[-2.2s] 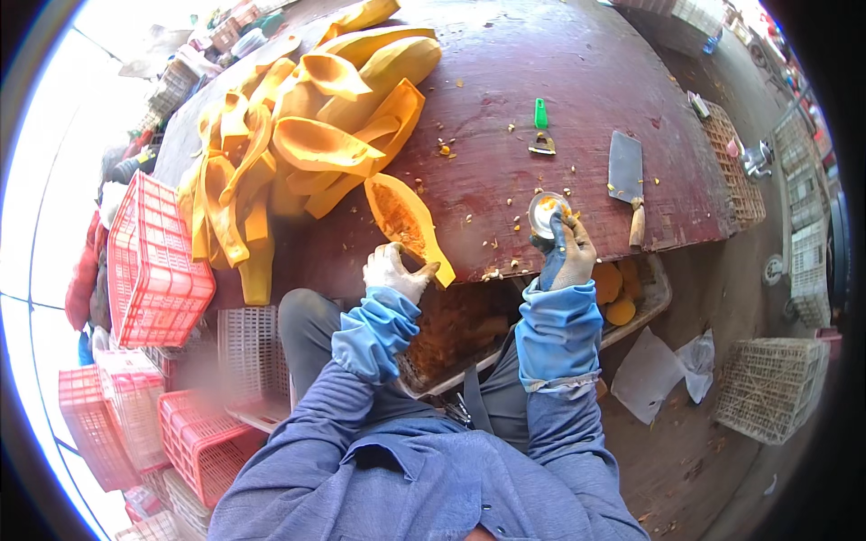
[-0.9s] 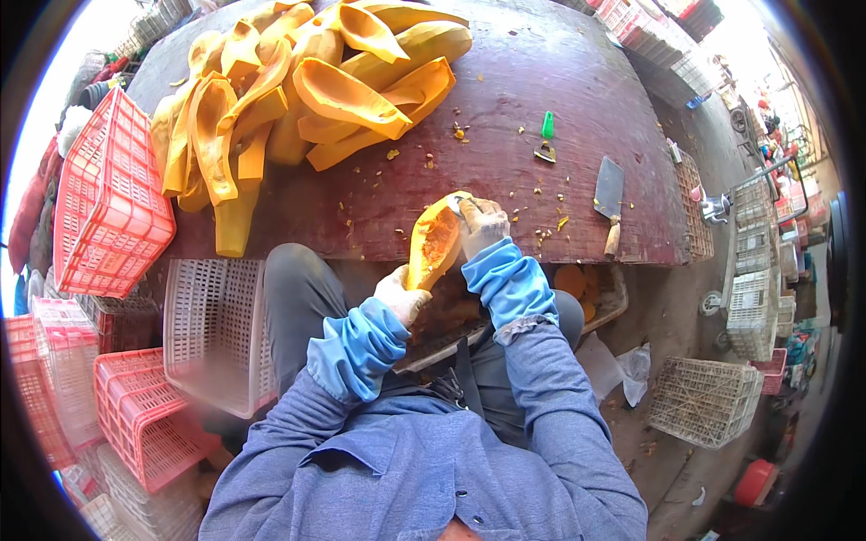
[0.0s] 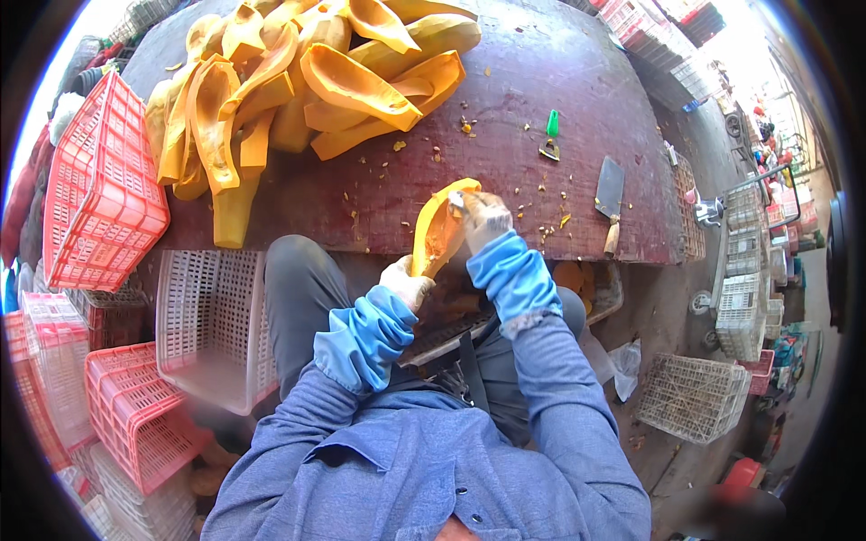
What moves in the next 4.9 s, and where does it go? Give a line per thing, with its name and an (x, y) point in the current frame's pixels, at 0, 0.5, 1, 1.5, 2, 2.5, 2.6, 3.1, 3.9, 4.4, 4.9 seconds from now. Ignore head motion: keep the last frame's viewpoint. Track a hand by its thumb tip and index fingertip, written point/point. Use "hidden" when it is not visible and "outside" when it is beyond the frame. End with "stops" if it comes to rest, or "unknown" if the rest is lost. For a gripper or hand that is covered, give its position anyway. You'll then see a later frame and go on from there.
round metal scoop: (459, 202) (456, 216) (427, 257) (440, 252) (430, 255) (447, 236) (469, 222) (453, 232) (462, 233) (465, 236) (443, 248)
right hand: (465, 210)/(460, 197) (460, 223)/(458, 215) (441, 266)/(433, 250) (453, 256)/(451, 241) (434, 248)/(434, 235) (451, 233)/(453, 220) (468, 218)/(471, 205) (457, 228)/(460, 215) (462, 228)/(469, 213) (470, 248)/(468, 224) (445, 255)/(437, 239)

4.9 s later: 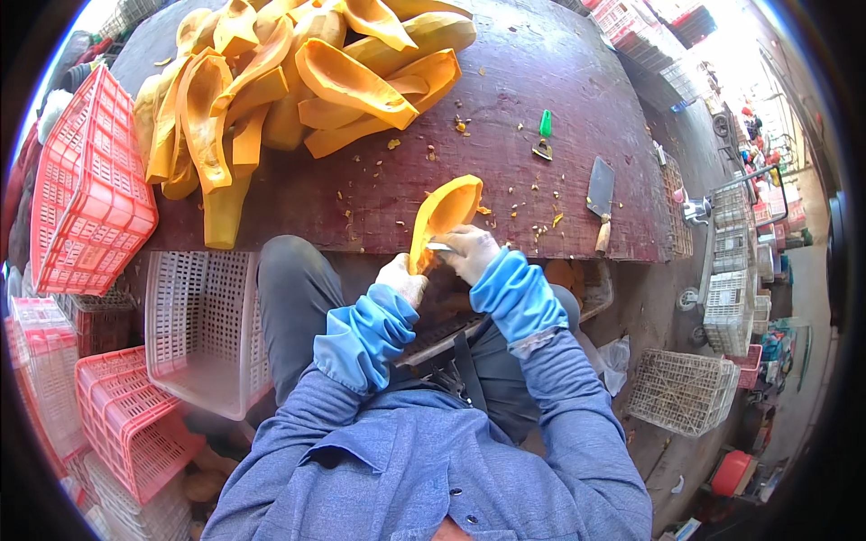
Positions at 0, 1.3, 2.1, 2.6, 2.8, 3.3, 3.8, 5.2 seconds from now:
hollowed squash half: (442, 218) (400, 201) (408, 188) (398, 176) (383, 171) (388, 174) (421, 217) (417, 207)
round metal scoop: (440, 248) (496, 209) (553, 184) (433, 208) (471, 129) (400, 267) (444, 185) (521, 207)
left hand: (426, 282)/(421, 263) (398, 260)/(390, 241) (408, 259)/(399, 236) (405, 253)/(393, 233) (395, 249)/(381, 231) (396, 248)/(384, 229) (418, 275)/(410, 255) (398, 235)/(389, 242)
right hand: (441, 254)/(434, 238) (495, 218)/(495, 207) (549, 184)/(551, 178) (429, 222)/(421, 206) (473, 135)/(475, 124) (406, 275)/(392, 266) (444, 193)/(448, 182) (552, 199)/(559, 193)

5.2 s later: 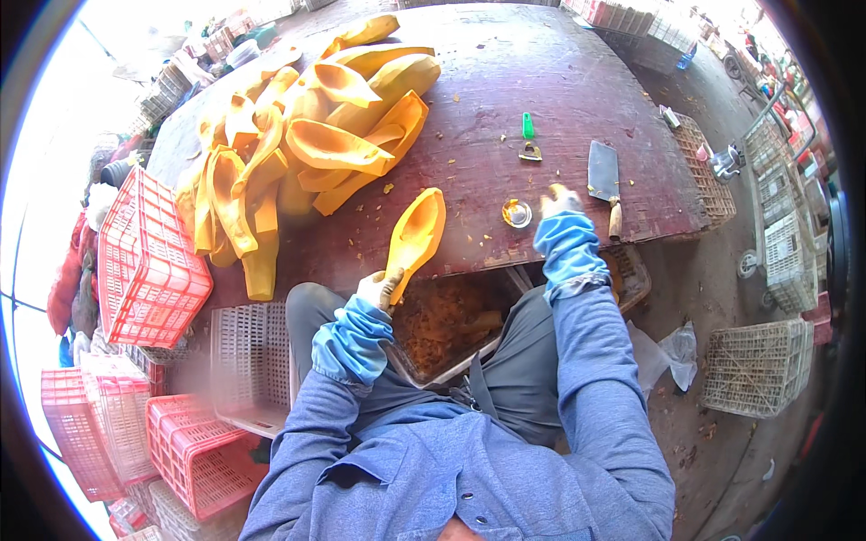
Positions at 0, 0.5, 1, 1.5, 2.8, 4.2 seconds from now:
hollowed squash half: (415, 239) (414, 246) (415, 243) (416, 243) (417, 243) (271, 260)
round metal scoop: (517, 214) (517, 214) (511, 215) (503, 208) (556, 196) (557, 198)
cleaver with wooden handle: (605, 180) (604, 179) (601, 178) (601, 178) (601, 178) (576, 86)
left hand: (401, 267)/(400, 275) (406, 283)/(404, 288) (410, 285)/(407, 289) (413, 284)/(412, 285) (416, 286)/(414, 287) (287, 324)/(288, 314)
right hand: (546, 197)/(556, 190) (611, 214)/(618, 206) (514, 222)/(523, 205) (509, 228)/(502, 212) (554, 194)/(559, 179) (574, 157)/(577, 143)

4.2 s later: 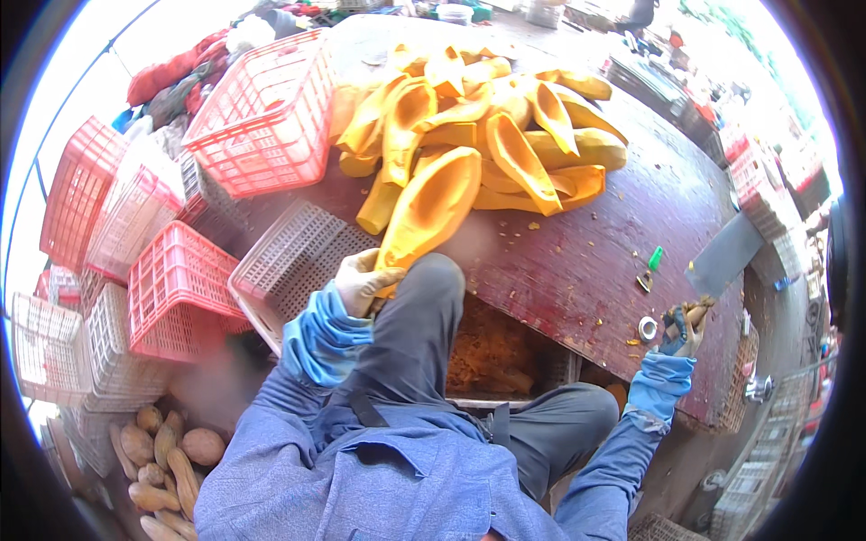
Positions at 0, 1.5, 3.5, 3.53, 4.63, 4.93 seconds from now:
hollowed squash half: (429, 210) (272, 289) hidden hidden hidden hidden
cleaver with wooden handle: (721, 262) (312, 290) (307, 220) (301, 216) (326, 224) (401, 194)
hollowed squash half: (406, 127) (406, 127) (266, 265) (266, 265) (272, 277) hidden
left hand: (402, 272)/(402, 262) (275, 297)/(280, 293) (269, 314)/(275, 305) (269, 313)/(274, 305) (286, 280)/(272, 271) (346, 170)/(327, 163)
right hand: (682, 310)/(689, 301) (350, 304)/(356, 295) (345, 273)/(353, 265) (339, 271)/(346, 263) (355, 281)/(364, 273) (386, 261)/(394, 259)

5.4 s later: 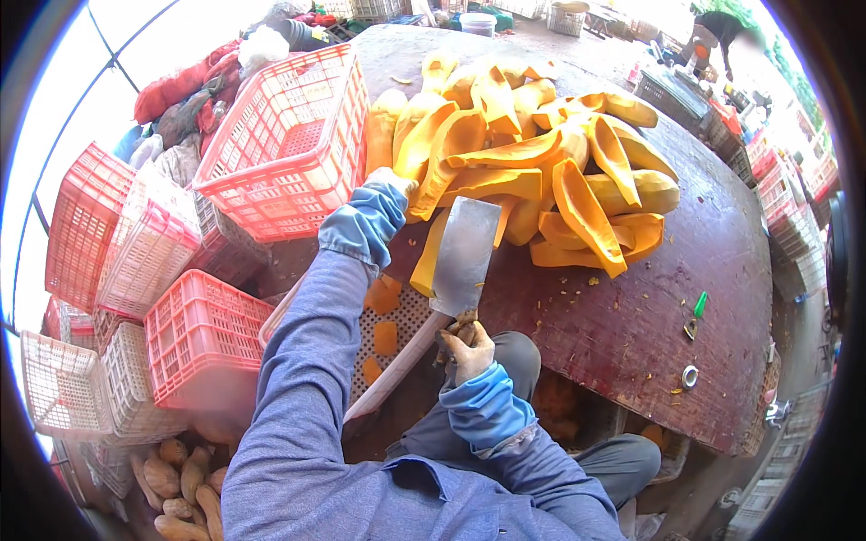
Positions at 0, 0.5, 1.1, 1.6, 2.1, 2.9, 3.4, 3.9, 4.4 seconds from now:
cleaver with wooden handle: (464, 262) (461, 263) (378, 233) (326, 270) (329, 298) (460, 270) (460, 270) (412, 249) (372, 312)
hollowed squash half: (421, 143) (398, 152) (325, 326) (295, 354) (299, 356) hidden hidden hidden hidden
hollowed squash half: (451, 157) (451, 157) (451, 157) (451, 157) (451, 157) (451, 157) (429, 147) (332, 235) (291, 339)
left hand: (416, 191)/(396, 185) (379, 177)/(366, 177) (299, 373)/(298, 359) (289, 386)/(295, 378) (299, 373)/(308, 363) (388, 214)/(388, 220) (407, 173)/(412, 178) (306, 283)/(311, 271) (287, 376)/(287, 364)
right hand: (442, 334)/(449, 330) (442, 333)/(448, 328) (413, 323)/(425, 311) (371, 346)/(376, 334) (374, 365)/(378, 350) (435, 340)/(443, 337) (435, 339)/(444, 335) (426, 328)/(435, 321) (404, 350)/(413, 343)

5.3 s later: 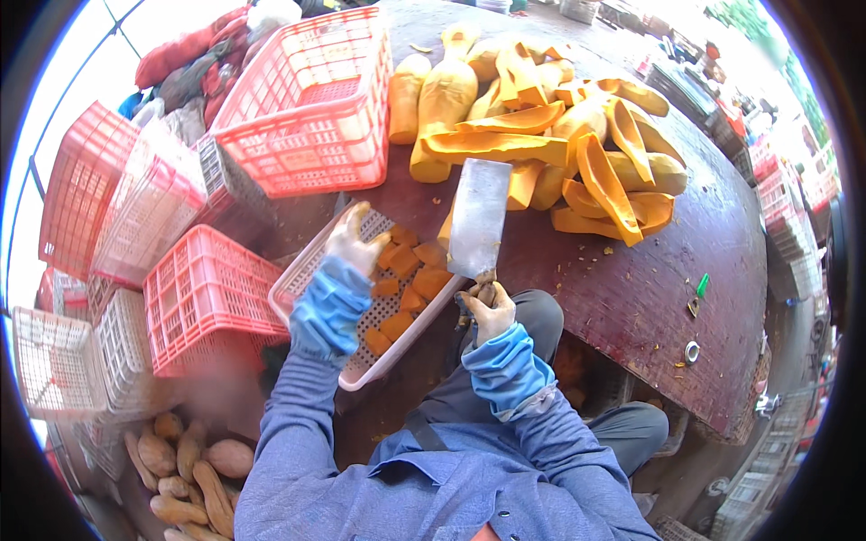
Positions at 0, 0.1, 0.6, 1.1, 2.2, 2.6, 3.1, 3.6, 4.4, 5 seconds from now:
cleaver with wooden handle: (479, 225) (493, 224) (536, 235) (523, 230) (542, 229) (539, 218) (490, 214) (362, 214) (369, 247) (449, 232)
hollowed squash half: (495, 147) (495, 147) (514, 147) (493, 144) (497, 192) (473, 235) (446, 252) (353, 302) (342, 321) hidden
hollowed squash half: (514, 120) (514, 120) (514, 120) (514, 120) (509, 134) (503, 142) stops
left hand: (382, 238)/(361, 208) (410, 205)/(396, 164) (530, 168)/(533, 129) (531, 151)/(536, 133) (501, 224)/(496, 169) (447, 289)/(459, 253) (443, 313)/(443, 286) (340, 375)/(344, 344) (337, 352)/(343, 328) (358, 273)/(342, 259)
right hand: (461, 297)/(468, 295) (468, 293)/(473, 291) (491, 288)/(494, 288) (485, 289)/(488, 287) (509, 280)/(509, 275) (507, 268)/(506, 258) (464, 288)/(473, 277) (414, 285)/(424, 278) (412, 307)/(419, 299) (445, 303)/(453, 299)

